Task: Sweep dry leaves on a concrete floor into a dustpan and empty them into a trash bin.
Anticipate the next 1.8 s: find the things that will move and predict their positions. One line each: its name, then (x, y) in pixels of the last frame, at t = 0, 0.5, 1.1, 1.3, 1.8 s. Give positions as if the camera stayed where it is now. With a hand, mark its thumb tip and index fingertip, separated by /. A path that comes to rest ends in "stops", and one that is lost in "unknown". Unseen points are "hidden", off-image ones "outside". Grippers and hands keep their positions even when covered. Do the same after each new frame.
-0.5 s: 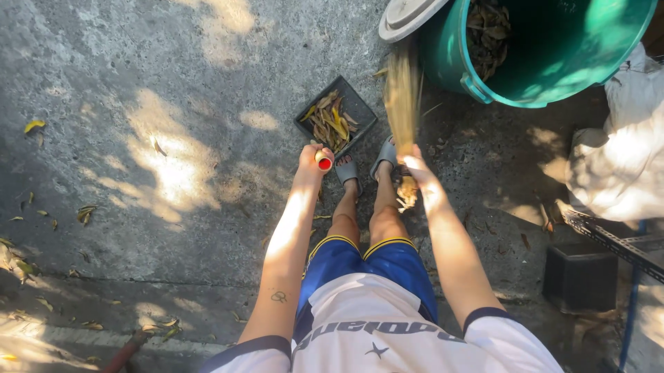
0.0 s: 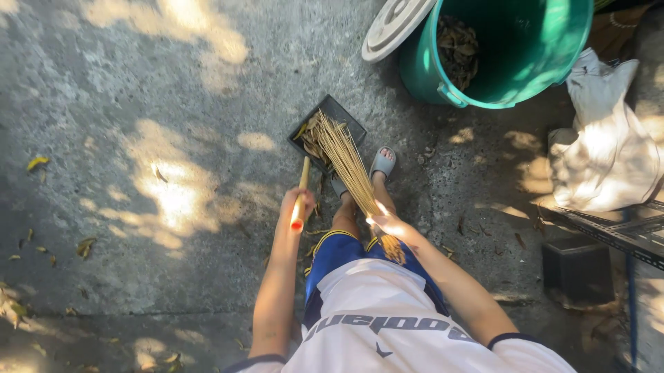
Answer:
black dustpan with long yellow handle: (327, 135) (288, 90) outside outside outside
stick broom: (353, 176) (368, 187) (484, 177) (533, 162) (603, 158)
left hand: (305, 186)/(305, 188) (254, 232)/(253, 218) (301, 169)/(285, 118) (318, 153)/(302, 99) (365, 146)/(349, 82)
right hand: (368, 219)/(365, 199) (394, 245)/(395, 212) (500, 230)/(467, 231) (545, 227)/(509, 213) (628, 228)/(583, 211)

